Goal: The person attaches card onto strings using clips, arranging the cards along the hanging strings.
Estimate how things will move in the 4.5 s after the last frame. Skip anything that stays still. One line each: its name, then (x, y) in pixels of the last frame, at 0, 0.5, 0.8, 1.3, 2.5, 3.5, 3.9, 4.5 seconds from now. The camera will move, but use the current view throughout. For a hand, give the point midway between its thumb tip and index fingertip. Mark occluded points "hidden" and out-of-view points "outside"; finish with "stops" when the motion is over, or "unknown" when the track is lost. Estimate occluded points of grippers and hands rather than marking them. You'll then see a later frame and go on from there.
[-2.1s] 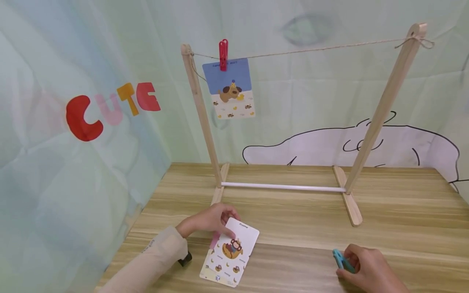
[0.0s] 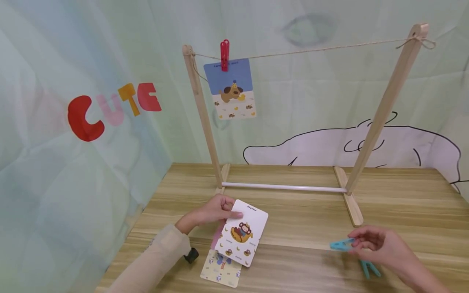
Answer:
white monkey card: (242, 233) (243, 226) (246, 219) (250, 213) (255, 201) (259, 190) (262, 186) (265, 180)
light blue clothespin: (342, 245) (346, 239) (347, 233) (348, 226) (346, 206) (340, 188) (338, 177) (335, 166)
left hand: (233, 214) (233, 207) (235, 202) (238, 193) (242, 183) (245, 173) (248, 168) (251, 164)
right hand: (340, 242) (342, 233) (342, 227) (343, 218) (342, 202) (333, 183) (331, 173) (328, 162)

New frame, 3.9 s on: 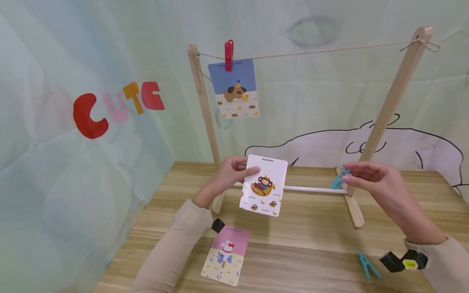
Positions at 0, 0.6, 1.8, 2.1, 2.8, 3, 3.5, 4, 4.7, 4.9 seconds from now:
white monkey card: (264, 186) (267, 180) (274, 164) (275, 159) (280, 151) (281, 148) (282, 142) (283, 134) (288, 125) (289, 122)
light blue clothespin: (340, 178) (337, 167) (335, 149) (333, 146) (336, 139) (335, 135) (334, 128) (335, 113) (333, 97) (334, 94)
left hand: (250, 168) (253, 163) (259, 147) (259, 143) (263, 134) (263, 131) (265, 125) (265, 118) (269, 110) (270, 108)
right hand: (333, 174) (331, 162) (331, 145) (328, 142) (331, 134) (331, 131) (329, 122) (329, 107) (329, 91) (331, 87)

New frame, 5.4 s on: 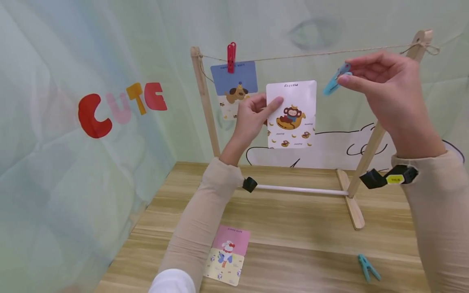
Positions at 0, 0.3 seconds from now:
light blue clothespin: (336, 79) (335, 69)
right hand: (334, 74) (335, 63)

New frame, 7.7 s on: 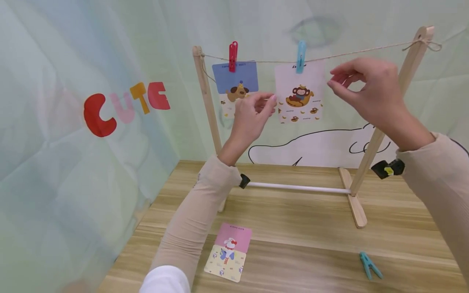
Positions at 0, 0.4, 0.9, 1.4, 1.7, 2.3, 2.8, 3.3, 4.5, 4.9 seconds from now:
left hand: (267, 98) (265, 102) (260, 109) (257, 114) (256, 119) (254, 129) (249, 136) (246, 141) (232, 159) (229, 164)
right hand: (322, 80) (327, 91) (331, 108) (336, 120) (340, 126) (349, 139) (357, 153) (360, 164) (365, 188) (368, 195)

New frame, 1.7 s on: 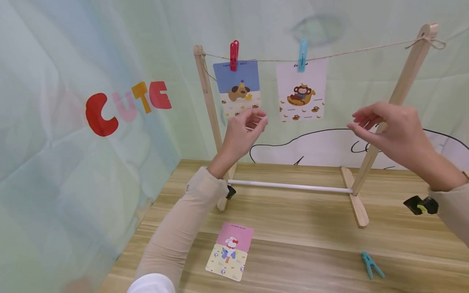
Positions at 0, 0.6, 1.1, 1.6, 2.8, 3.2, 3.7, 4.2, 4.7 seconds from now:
left hand: (257, 118) (255, 128) (250, 135) (247, 140) (233, 158) (231, 163) (230, 171) (227, 185) (226, 196)
right hand: (342, 125) (351, 138) (359, 152) (362, 163) (367, 187) (370, 195) (369, 207) (370, 220) (366, 229)

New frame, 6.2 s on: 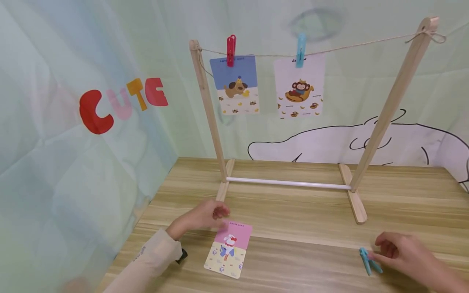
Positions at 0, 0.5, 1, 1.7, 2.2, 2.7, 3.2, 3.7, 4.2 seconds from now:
left hand: (220, 218) (220, 223) (220, 228) (220, 228) (219, 228) (220, 228) (220, 227) stops
right hand: (360, 249) (358, 253) (354, 258) (356, 260) (357, 262) (357, 264) (359, 263) (361, 259) (360, 258)

